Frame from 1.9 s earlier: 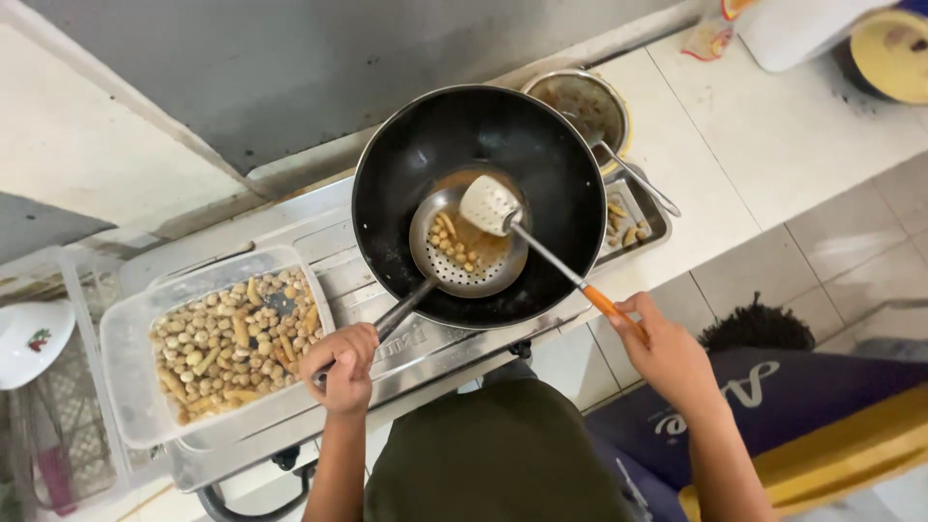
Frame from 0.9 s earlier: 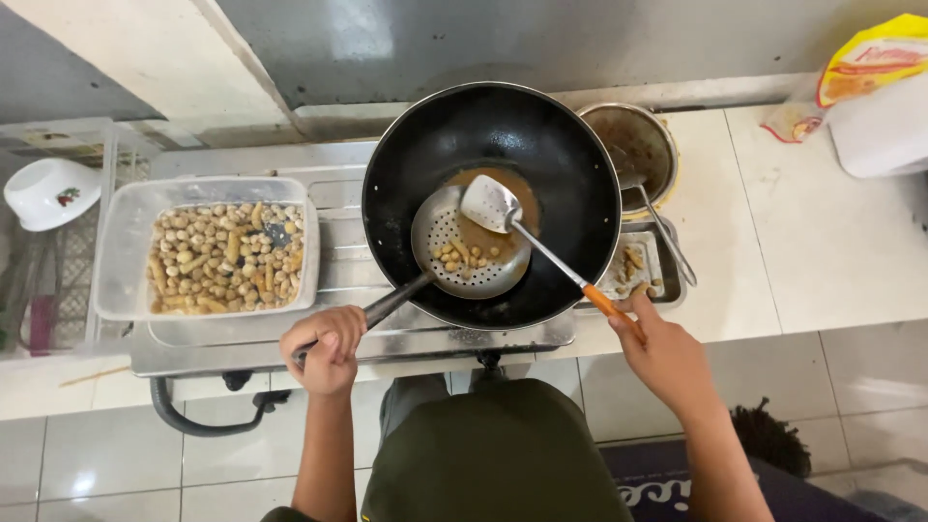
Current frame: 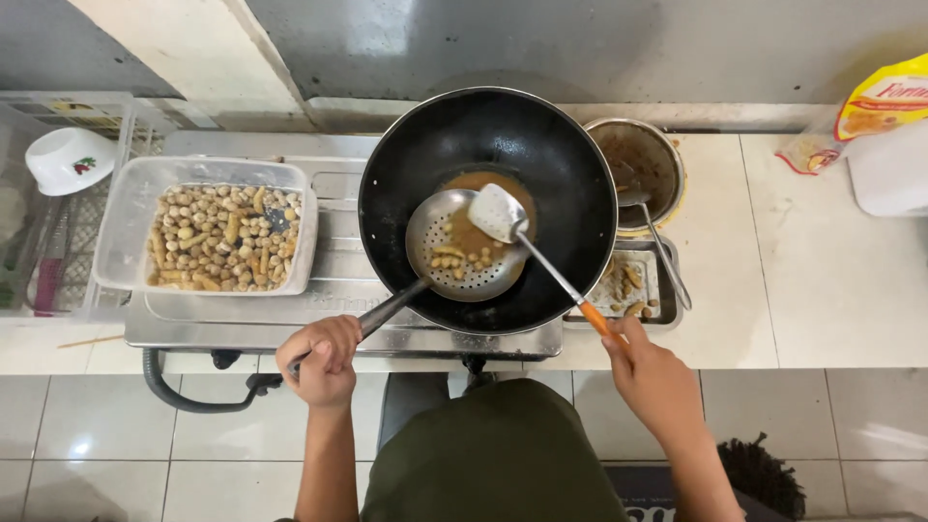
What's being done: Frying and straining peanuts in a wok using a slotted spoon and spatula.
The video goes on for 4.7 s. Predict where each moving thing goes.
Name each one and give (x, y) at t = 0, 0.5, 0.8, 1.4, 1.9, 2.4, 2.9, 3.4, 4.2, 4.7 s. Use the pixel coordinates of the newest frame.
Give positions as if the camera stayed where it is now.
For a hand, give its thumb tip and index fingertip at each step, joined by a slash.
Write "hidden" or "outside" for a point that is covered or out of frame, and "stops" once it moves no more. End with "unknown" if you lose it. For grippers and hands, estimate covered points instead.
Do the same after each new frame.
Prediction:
orange-handled slotted spatula: (535, 251) (541, 245) (519, 262) (528, 245) (541, 249) (535, 253) (536, 255) (539, 257) (524, 260) (553, 249)
small batch of peanuts: (457, 260) (454, 256) (454, 256) (456, 260) (456, 265) (452, 263) (457, 260) (455, 255) (464, 238) (469, 250)
right hand: (607, 342)/(616, 332) (608, 336)/(620, 329) (607, 345)/(612, 336) (600, 330)/(612, 325) (608, 337)/(620, 331) (603, 341)/(613, 331) (601, 344)/(611, 332) (606, 347)/(614, 338) (584, 341)/(596, 339) (614, 331)/(626, 326)

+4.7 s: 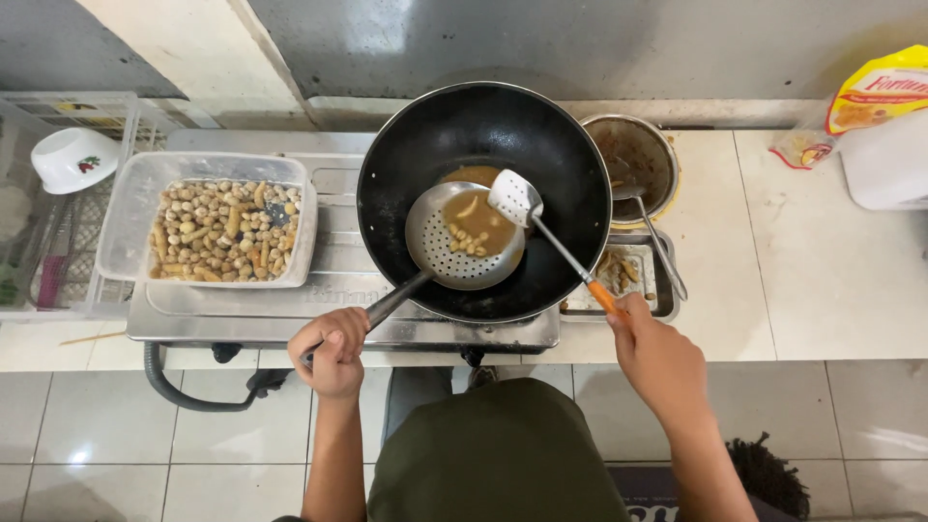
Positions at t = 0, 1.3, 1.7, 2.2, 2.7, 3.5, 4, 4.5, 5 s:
round perforated metal skimmer: (450, 265) (464, 251) (465, 254) (448, 270) stops
orange-handled slotted spatula: (551, 238) (568, 209) (524, 240) (537, 236) (535, 245) (537, 245) (523, 258) (533, 255) (525, 267)
small batch of peanuts: (468, 236) (465, 230) (468, 229) (456, 248) (459, 246) (456, 253) (456, 243) (472, 238) (457, 252)
left hand: (337, 335)/(337, 356) (385, 335)/(388, 348) (398, 340)/(400, 352) (347, 332)/(349, 353) (326, 317)/(325, 340) (335, 316)/(336, 339) stops
right hand: (612, 317)/(624, 312) (630, 297)/(641, 292) (596, 310)/(607, 303) (604, 314)/(623, 308) (600, 324)/(612, 319) (610, 331)/(622, 327) (603, 337)/(613, 327) (618, 331)/(627, 328) (618, 337)/(622, 335)

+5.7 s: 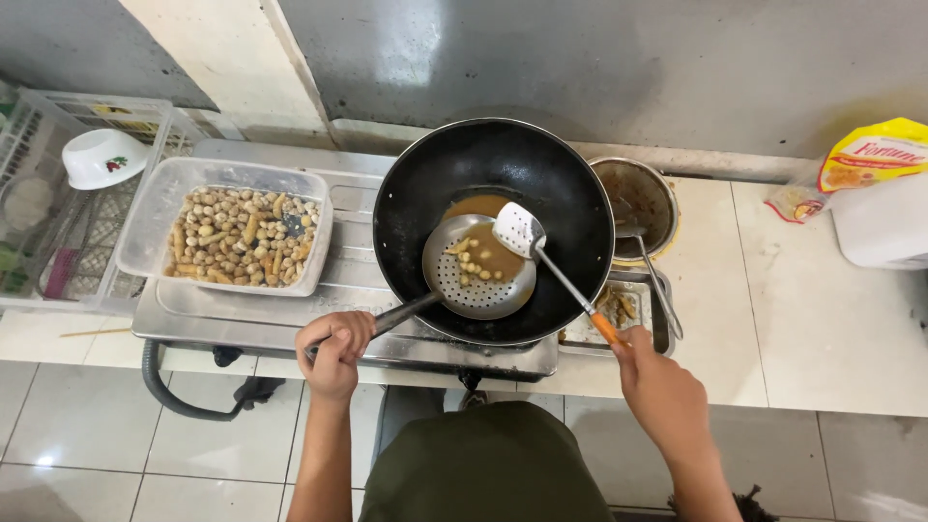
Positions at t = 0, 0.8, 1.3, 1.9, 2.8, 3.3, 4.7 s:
orange-handled slotted spatula: (554, 268) (525, 267) (556, 268) (530, 291) (513, 283) (525, 279) (527, 285)
right hand: (616, 348)/(626, 343) (593, 348)/(601, 346) (617, 352)/(624, 342) (611, 369)/(615, 359) (593, 352)/(594, 339) (605, 356)/(609, 340) (611, 362)/(612, 349)

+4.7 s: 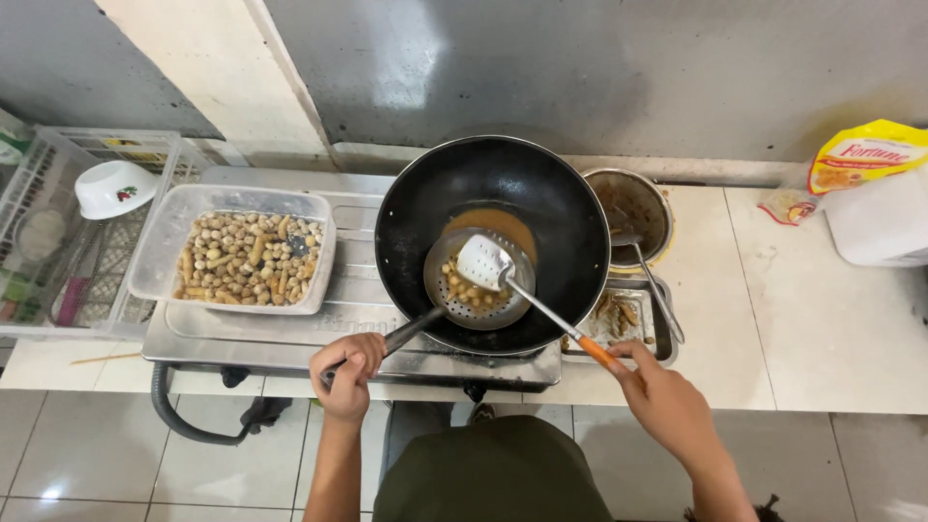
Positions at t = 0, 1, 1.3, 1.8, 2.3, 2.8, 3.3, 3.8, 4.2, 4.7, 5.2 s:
orange-handled slotted spatula: (528, 296) (523, 280) (512, 294) (530, 291) (532, 297) (525, 299) (526, 297) (547, 277) (532, 274) (528, 272) (538, 270)
small batch of peanuts: (468, 290) (460, 290) (463, 290) (464, 292) (466, 298) (457, 294) (459, 288) (467, 272) (473, 264) (458, 283) (468, 289)
right hand: (613, 369)/(615, 356) (597, 355)/(600, 340) (594, 367)/(593, 353) (617, 367)/(614, 353) (620, 372)/(616, 356) (612, 372)/(607, 355) (604, 366)/(601, 355) (606, 355)/(610, 338) (603, 348)/(606, 334) (600, 346)/(600, 330) (608, 347)/(610, 333)

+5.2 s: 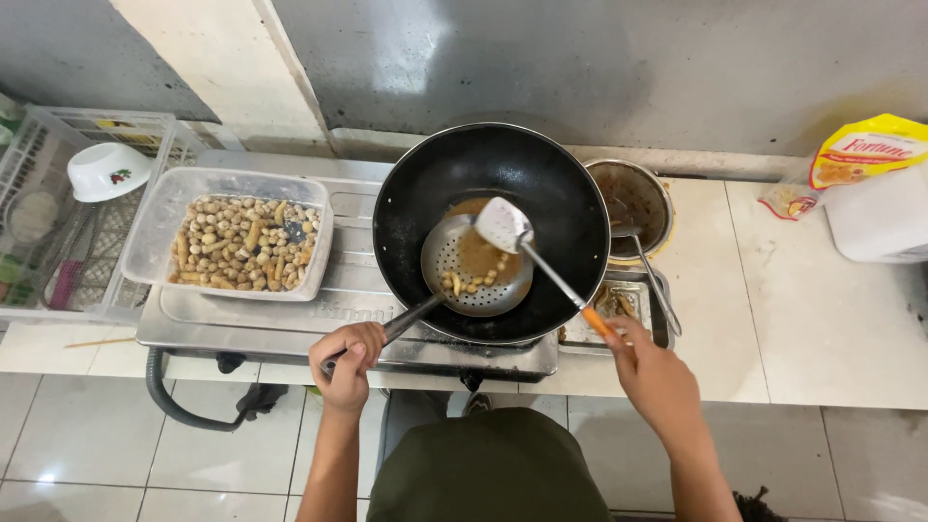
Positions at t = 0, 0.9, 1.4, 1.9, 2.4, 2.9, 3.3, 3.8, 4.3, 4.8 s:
orange-handled slotted spatula: (539, 261) (538, 283) (540, 259) (513, 293) (564, 265) (511, 296) (556, 267) (519, 279) (529, 275) (565, 256)
small batch of peanuts: (470, 280) (480, 269) (480, 270) (461, 280) (487, 258) (454, 285) (487, 255) (458, 275) (475, 260) (486, 261)
left hand: (360, 347)/(359, 366) (358, 348)/(356, 366) (358, 346)/(355, 365) (356, 346)/(355, 366) (359, 345)/(357, 365) (357, 345)/(354, 364) (356, 346)/(357, 361) (371, 354)/(371, 365) (389, 359)/(385, 372) (400, 360)/(380, 341)
right hand: (610, 339)/(612, 325) (606, 351)/(606, 338) (611, 340)/(614, 325) (588, 364)/(587, 350) (627, 338)/(632, 325) (601, 366)/(595, 352) (616, 336)/(620, 326) (606, 353)/(603, 339) (595, 345)/(597, 330) (634, 332)/(637, 315)

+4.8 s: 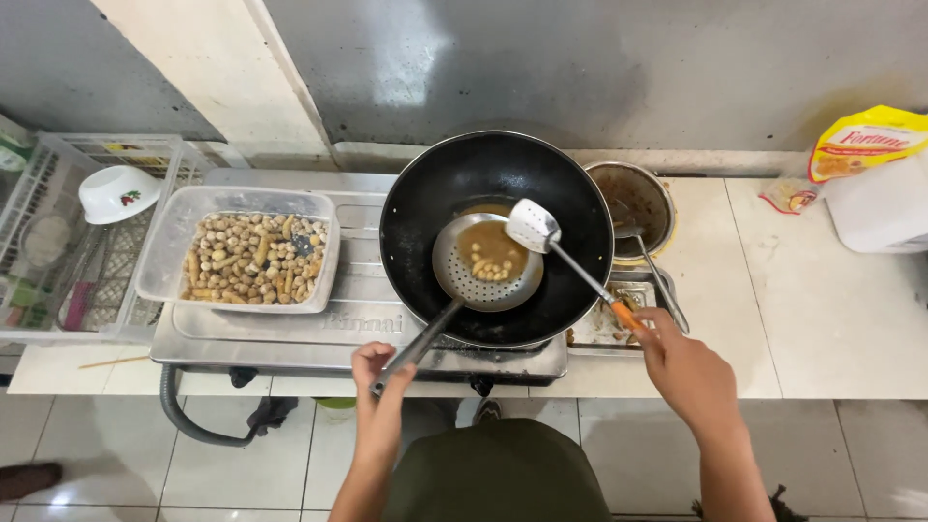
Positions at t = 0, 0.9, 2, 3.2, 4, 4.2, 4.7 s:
round perforated metal skimmer: (470, 290) (480, 272) (470, 249) (446, 238) (453, 234) stops
orange-handled slotted spatula: (568, 260) (557, 263) (546, 241) (513, 254) (516, 250) stops
small batch of peanuts: (490, 267) (483, 247) (474, 251) (453, 244) (459, 241) stops
left hand: (408, 367)/(388, 350) (439, 364)/(457, 361) (431, 373)/(424, 376) (413, 371)/(410, 370) stops
right hand: (640, 332)/(642, 315) (613, 327)/(619, 314) (598, 332)/(604, 318) (561, 366)/(571, 344) (562, 360)/(576, 339) stops

